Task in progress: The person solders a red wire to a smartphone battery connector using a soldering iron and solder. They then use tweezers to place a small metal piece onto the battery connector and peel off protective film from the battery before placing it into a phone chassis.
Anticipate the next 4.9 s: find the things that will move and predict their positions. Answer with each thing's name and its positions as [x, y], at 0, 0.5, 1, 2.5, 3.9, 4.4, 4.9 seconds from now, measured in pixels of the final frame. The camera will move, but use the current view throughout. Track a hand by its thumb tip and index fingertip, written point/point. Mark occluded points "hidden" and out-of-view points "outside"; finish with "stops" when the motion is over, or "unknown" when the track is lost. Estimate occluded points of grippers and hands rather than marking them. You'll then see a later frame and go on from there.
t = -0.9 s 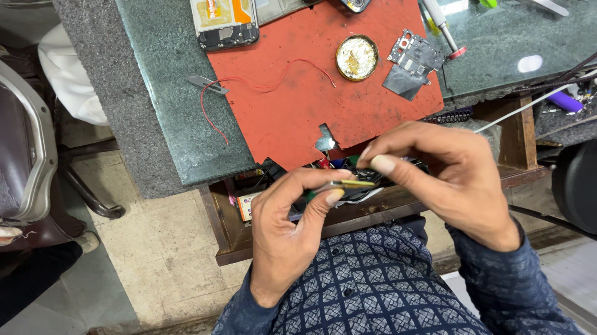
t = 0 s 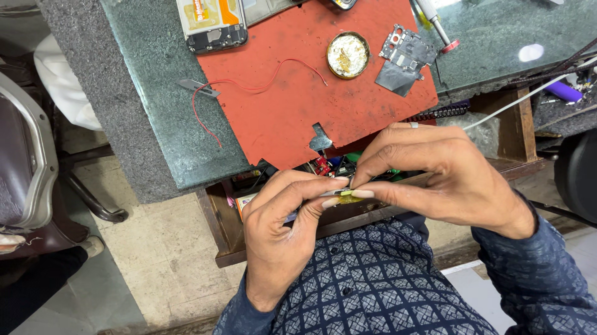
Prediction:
silver phone battery with yellow edges: [347, 195] [348, 193] [343, 193] [336, 196] [333, 177] [339, 178] [341, 173]
left hand: [331, 195]/[337, 181] [332, 196]/[338, 180] [334, 195]/[334, 177] [325, 199]/[314, 196] [321, 210]/[314, 198] [335, 215]/[334, 205] [332, 219]/[333, 205]
right hand: [370, 198]/[361, 181] [369, 200]/[361, 183] [357, 201]/[359, 183] [351, 186]/[353, 180] [363, 187]/[351, 176] [364, 217]/[351, 184] [361, 210]/[347, 181]

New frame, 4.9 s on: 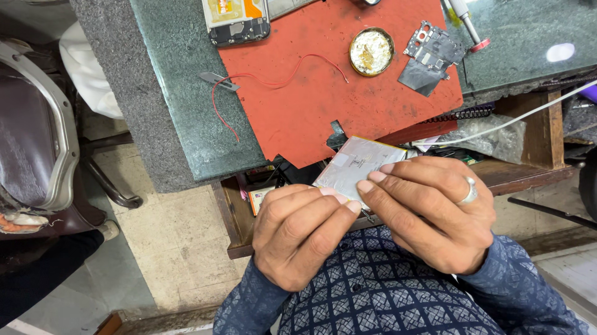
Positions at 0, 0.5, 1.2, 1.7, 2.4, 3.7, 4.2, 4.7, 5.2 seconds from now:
silver phone battery with yellow edges: [360, 174] [367, 180] [371, 182] [364, 168] [416, 107] [363, 136] [344, 152] [343, 170] [352, 178]
open smartphone chassis: [235, 9] [235, 9] [235, 9] [235, 9] [235, 9] [333, 126] [340, 136] [343, 156] [355, 165]
left hand: [348, 220]/[351, 206] [332, 209]/[329, 197] [341, 195]/[333, 189] [338, 154]/[330, 137] outside [304, 142]/[311, 96] [323, 163]/[310, 110] [347, 167]/[328, 126] [359, 180]/[333, 137]
right hand: [379, 212]/[366, 182] [382, 210]/[376, 196] [389, 189]/[384, 185] [380, 178]/[374, 149] [443, 116]/[433, 93] [391, 151]/[389, 114] [368, 168]/[376, 147] [409, 134]/[396, 125] [382, 152]/[382, 135]

